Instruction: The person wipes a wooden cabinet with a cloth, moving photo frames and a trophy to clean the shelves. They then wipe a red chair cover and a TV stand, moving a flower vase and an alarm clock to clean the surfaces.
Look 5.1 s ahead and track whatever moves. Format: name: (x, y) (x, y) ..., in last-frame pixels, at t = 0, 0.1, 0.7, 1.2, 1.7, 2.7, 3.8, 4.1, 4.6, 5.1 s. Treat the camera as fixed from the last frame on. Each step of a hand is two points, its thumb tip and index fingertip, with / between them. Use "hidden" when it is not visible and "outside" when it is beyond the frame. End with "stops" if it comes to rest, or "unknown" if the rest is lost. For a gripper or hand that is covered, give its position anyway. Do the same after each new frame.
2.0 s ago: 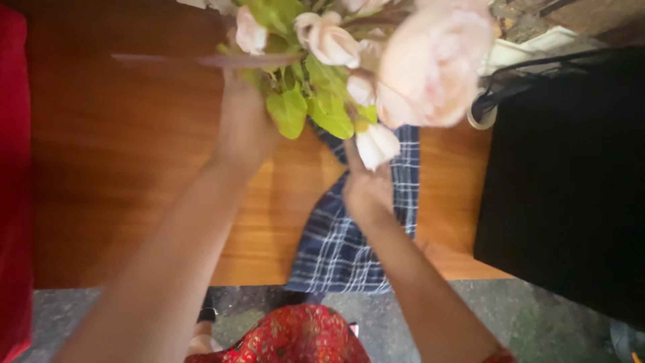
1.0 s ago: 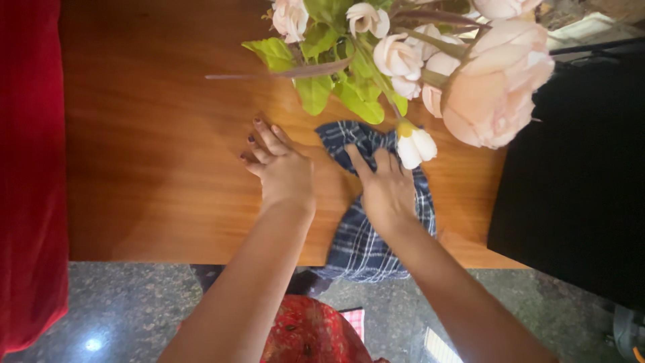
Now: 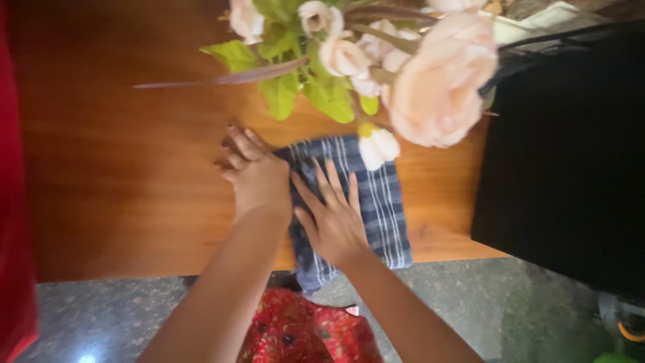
navy plaid cloth: (358, 207) (353, 205) (411, 177) (431, 201) (382, 282) (306, 206) (273, 335) outside hidden hidden
left hand: (266, 167)/(244, 129) (269, 167)/(243, 130) (261, 168)/(241, 129) (255, 170)/(239, 130) (256, 183)/(244, 129) (81, 294)/(84, 250) outside outside unknown
right hand: (305, 209)/(301, 175) (312, 167)/(310, 133) (420, 84)/(441, 57) (452, 125)/(475, 109) (415, 289)/(437, 269) (264, 183)/(283, 150) (314, 335)/(292, 311) outside unknown

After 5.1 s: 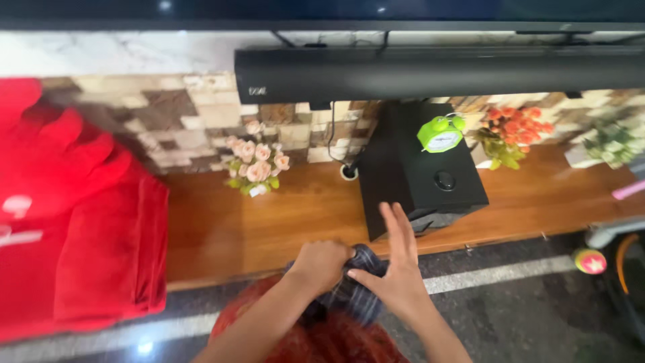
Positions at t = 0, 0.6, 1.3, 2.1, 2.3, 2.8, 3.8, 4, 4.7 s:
navy plaid cloth: (353, 284) (365, 213) (330, 72) (356, 80) (394, 71) (584, 79) (643, 101) (585, 162) (499, 159)
left hand: (344, 261)/(355, 244) (341, 219)/(333, 199) (218, 95)/(218, 77) (270, 85)/(243, 32) (313, 87)/(293, 34) (462, 98)/(480, 48) (547, 82)/(559, 45) (554, 80)/(569, 41) (452, 136)/(440, 103)
right hand: (351, 275)/(387, 206) (386, 215)/(360, 194) (273, 77)/(252, 40) (296, 79)/(289, 49) (342, 80)/(334, 45) (585, 59)/(597, 39) outside (610, 134)/(614, 132) (508, 157)/(506, 144)

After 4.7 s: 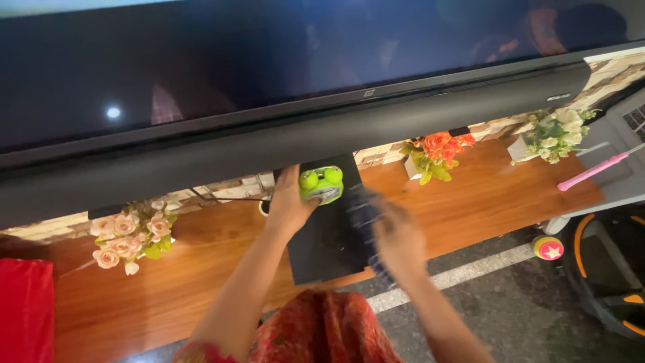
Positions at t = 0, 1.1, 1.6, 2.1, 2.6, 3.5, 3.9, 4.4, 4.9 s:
navy plaid cloth: (369, 227) (337, 179) (322, 249) (389, 207) (399, 271) (349, 243) (349, 235) (330, 242) (368, 244)
green alarm clock: (321, 186) (242, 243) (248, 225) (277, 225) (302, 228) (320, 222) (320, 224) (324, 215) (314, 201)
left hand: (317, 198)/(296, 160) (241, 258)/(216, 239) (248, 237)/(221, 224) (276, 238)/(254, 217) (302, 240)/(284, 219) (319, 237)/(307, 210) (320, 236)/(308, 213) (308, 229)/(312, 208) (311, 212)/(299, 187)
right hand: (379, 224)/(377, 206) (286, 171)/(279, 164) (318, 286)/(278, 272) (388, 234)/(367, 214) (402, 243)/(391, 213) (356, 218)/(348, 186) (350, 210)/(330, 170) (316, 265)/(311, 225) (360, 255)/(356, 215)

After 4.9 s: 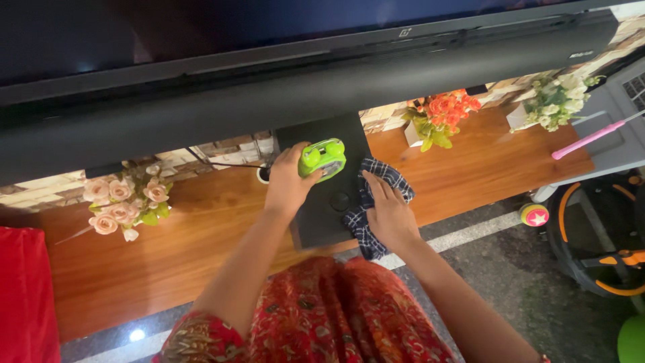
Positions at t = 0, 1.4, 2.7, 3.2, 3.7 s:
navy plaid cloth: (378, 204) (339, 260) (386, 288) (366, 260) (356, 282)
left hand: (320, 171)/(307, 145) (215, 324)/(191, 309) (281, 332)/(266, 312) (321, 300)/(315, 275) (320, 285)/(315, 264)
right hand: (370, 214)/(366, 175) (332, 290)/(312, 267) (403, 292)/(394, 259) (381, 259)/(379, 236) (371, 268)/(366, 255)

